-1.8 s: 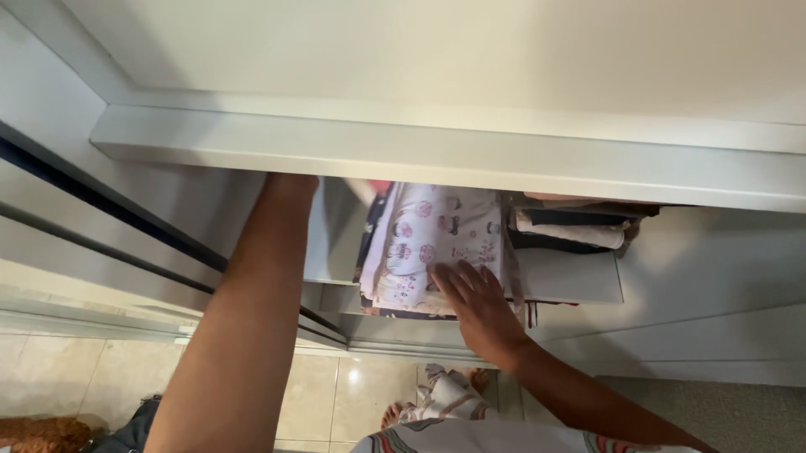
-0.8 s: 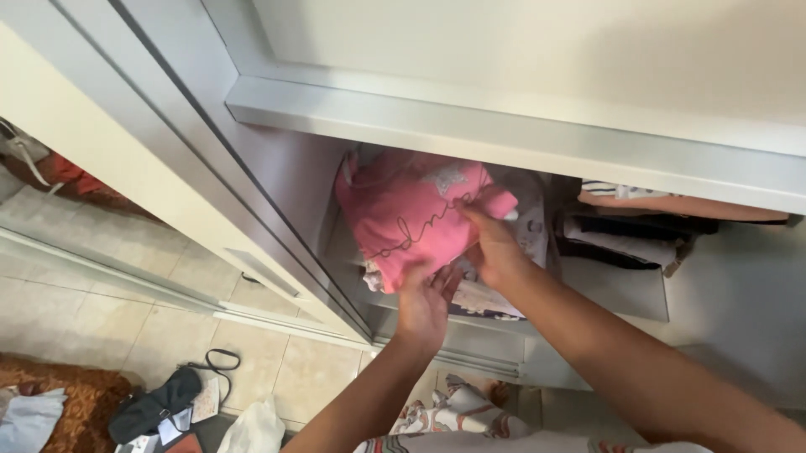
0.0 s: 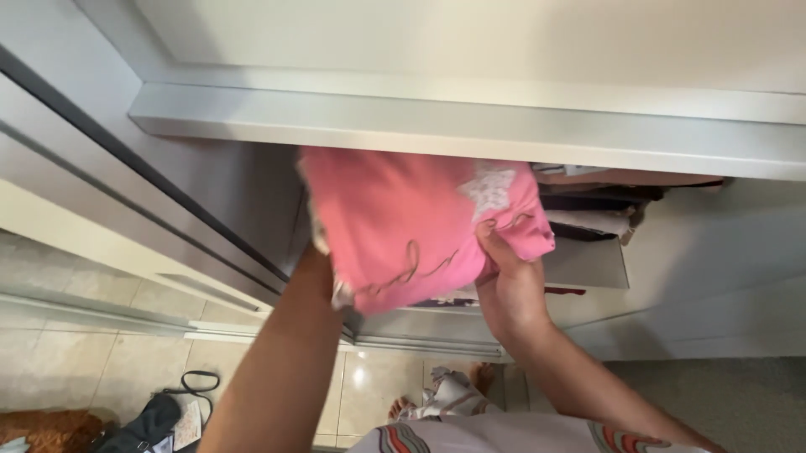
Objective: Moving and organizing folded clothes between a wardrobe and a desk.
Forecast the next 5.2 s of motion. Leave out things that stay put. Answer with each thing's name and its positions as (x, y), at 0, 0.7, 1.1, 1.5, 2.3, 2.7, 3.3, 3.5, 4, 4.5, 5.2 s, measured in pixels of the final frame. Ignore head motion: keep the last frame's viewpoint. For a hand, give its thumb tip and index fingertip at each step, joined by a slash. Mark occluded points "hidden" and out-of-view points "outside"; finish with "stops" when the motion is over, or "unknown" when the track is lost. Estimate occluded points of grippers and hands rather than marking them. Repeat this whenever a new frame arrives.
pink folded shirt with star: (418, 224) (445, 203) (453, 208) (449, 209) (403, 202) (394, 204) (390, 210) (393, 204) (389, 159) (389, 159) hidden
stack of folded patterned clothes: (427, 224) (427, 224) (427, 224) (441, 287) (397, 259) (397, 256) (388, 253) (388, 249) (378, 218) (378, 218) hidden
left hand: (344, 224)/(364, 219) (395, 219)/(391, 199) (403, 229)/(385, 219) (384, 258)/(377, 272) (373, 224)/(381, 226) (366, 218)/(367, 213) (361, 223)/(362, 235) (359, 233)/(359, 237) (374, 242)/(370, 236) (442, 245)/(439, 234) (708, 445)/(695, 435)
right hand: (485, 226)/(486, 201) (492, 216)/(486, 205) (499, 245)/(493, 232) (489, 230)/(481, 235) (443, 222)/(438, 206) (417, 248)/(417, 233) (438, 244)/(432, 231) (457, 253)/(448, 242) (498, 267)/(486, 256) (588, 324)/(567, 310) outside

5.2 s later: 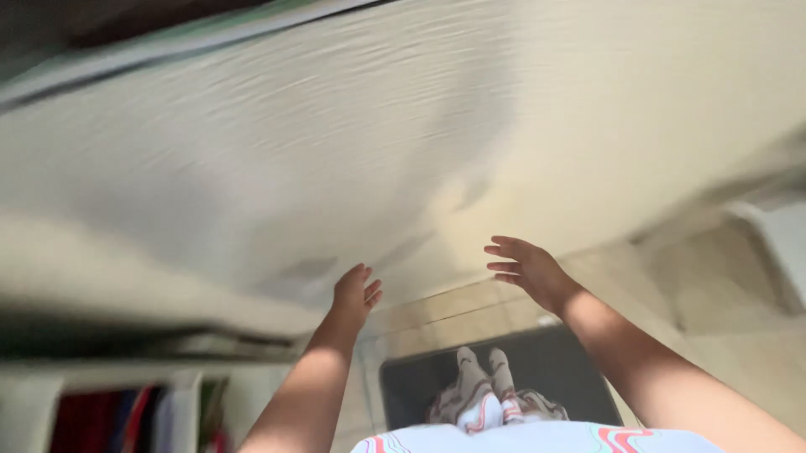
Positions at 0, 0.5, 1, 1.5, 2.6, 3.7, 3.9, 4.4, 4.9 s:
left hand: (362, 269)/(365, 268) (566, 243)/(567, 235) (700, 285)/(697, 279) (739, 280)/(738, 276) outside outside outside outside outside
right hand: (508, 247)/(494, 242) (761, 350)/(745, 332) outside outside outside outside outside outside outside

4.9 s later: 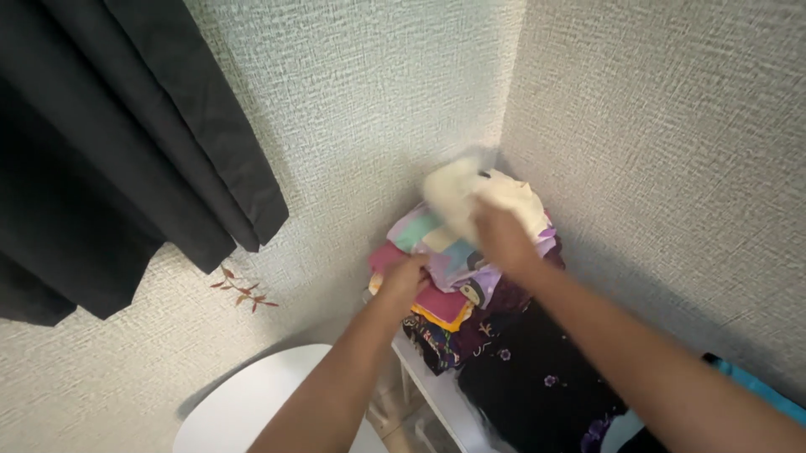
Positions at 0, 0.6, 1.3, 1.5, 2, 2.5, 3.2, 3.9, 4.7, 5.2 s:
cream Bali T-shirt: (485, 201) (485, 211) (461, 227) (451, 239) (436, 241) (514, 190) (459, 220) (460, 277) (504, 235) (528, 314)
lilac pajama top with pastel stripes: (447, 249) (453, 244) (446, 264) (439, 268) (474, 276) (481, 202) (432, 205) stops
left hand: (426, 258)/(430, 256) (450, 252)/(445, 238) (453, 277)/(432, 230) (447, 286)/(431, 246) (441, 302)/(416, 261) (414, 300)/(393, 274) (409, 286)/(406, 275) (389, 262)/(438, 244) (426, 236)/(468, 229) (410, 231)/(382, 223)
right hand: (480, 221)/(474, 208) (470, 223)/(469, 212) (449, 246)/(455, 225) (434, 266)/(444, 235) (445, 266)/(450, 246) (525, 203)/(519, 202) (509, 203)/(500, 206) (490, 315)/(477, 313) (557, 255)/(527, 248) (568, 319)/(559, 317)

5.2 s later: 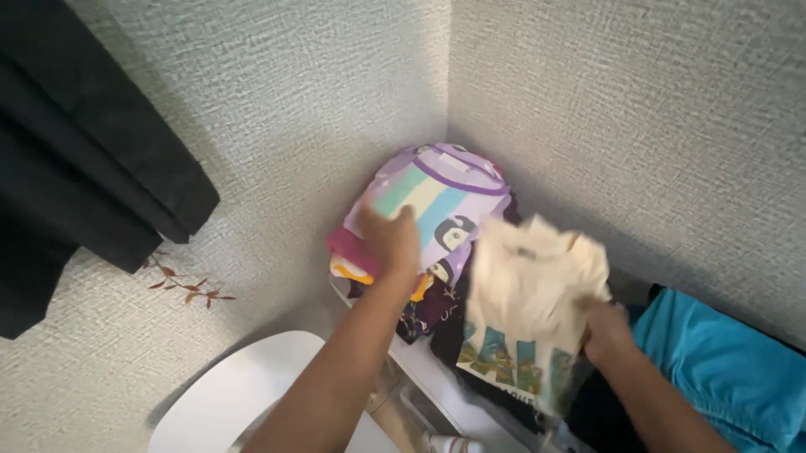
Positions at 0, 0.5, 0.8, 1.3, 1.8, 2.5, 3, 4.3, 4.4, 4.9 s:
cream Bali T-shirt: (531, 312) (531, 297) (539, 376) stops
lilac pajama top with pastel stripes: (435, 208) (443, 185) (438, 191) (505, 256) (483, 248) (488, 268) (492, 257) (580, 289) (578, 295) (589, 282)
lilac cartoon-print pajama pants: hidden hidden hidden hidden hidden hidden (477, 284) (442, 239) stops
left hand: (408, 211)/(380, 201) (413, 210)/(415, 211) (415, 206)/(428, 203) (450, 284)/(463, 284) (400, 214)/(448, 223) (464, 257)/(484, 263) (458, 259)/(471, 266) (390, 217)/(395, 210) (383, 219)/(383, 204) (394, 238)/(371, 209)
right hand: (574, 302)/(565, 299) (548, 326)/(548, 332) (531, 305)/(544, 297) (539, 239)/(529, 240) (467, 297)/(452, 242) (470, 240)/(468, 244) (485, 237)/(474, 248) (659, 260)/(661, 262) (654, 278)/(662, 279) (677, 275)/(677, 261)

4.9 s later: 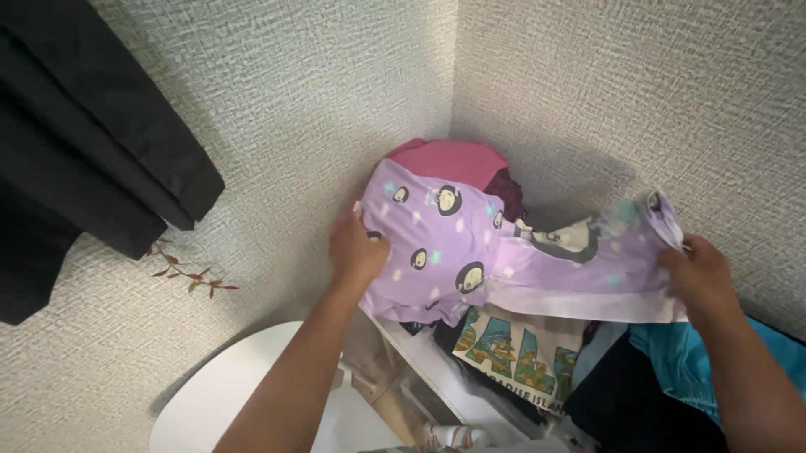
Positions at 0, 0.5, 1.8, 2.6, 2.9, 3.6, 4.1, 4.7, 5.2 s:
lilac pajama top with pastel stripes: (573, 267) (569, 303) stops
lilac cartoon-print pajama pants: (428, 242) (431, 246) (471, 313) (461, 246) (454, 272) (471, 269) (462, 264) (451, 263) (467, 260)
left hand: (383, 237)/(359, 210) (387, 222)/(386, 217) (422, 253)/(480, 285) (333, 241)/(339, 230) (348, 281)/(357, 274) (342, 241)/(393, 258) (349, 220)/(343, 205) (358, 251)/(340, 231) (340, 223)/(342, 215)
right hand: (659, 259)/(659, 245) (549, 266)/(542, 258) (483, 268)/(473, 265) (591, 256)/(585, 251) (572, 303)/(560, 300) (414, 297)/(418, 258) (435, 286)/(428, 267) (533, 294)/(533, 295) (597, 256)/(575, 249)

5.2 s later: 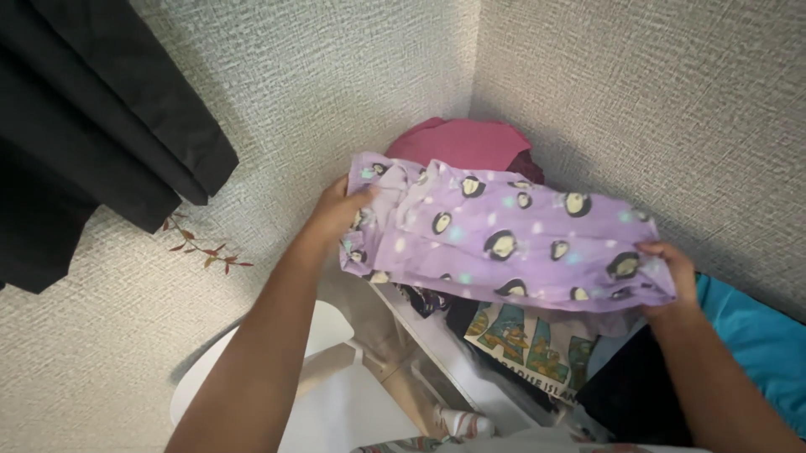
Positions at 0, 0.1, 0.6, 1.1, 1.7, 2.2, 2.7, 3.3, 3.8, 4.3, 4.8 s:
lilac cartoon-print pajama pants: (501, 237) (501, 234) (447, 226) (451, 229) (509, 234) (521, 238) (504, 231) (496, 199) (503, 212) (511, 210) (468, 190)
left hand: (373, 189)/(374, 180) (365, 187)/(368, 180) (361, 199)/(364, 207) (387, 188)/(380, 179) (457, 241)/(473, 213) (463, 238)/(445, 194) (460, 212)/(456, 199) (436, 199)/(390, 161) (444, 174)/(429, 145) (431, 177)/(435, 164) (427, 180)/(430, 171)
right hand: (644, 244)/(619, 234) (643, 235)/(618, 226) (486, 252)/(487, 209) (472, 250)/(474, 195) (577, 237)/(567, 199) (591, 236)/(592, 196) (560, 237)/(550, 226) (585, 235)/(575, 233) (590, 234)/(566, 226) (588, 186)/(571, 181) (455, 190)/(443, 158)

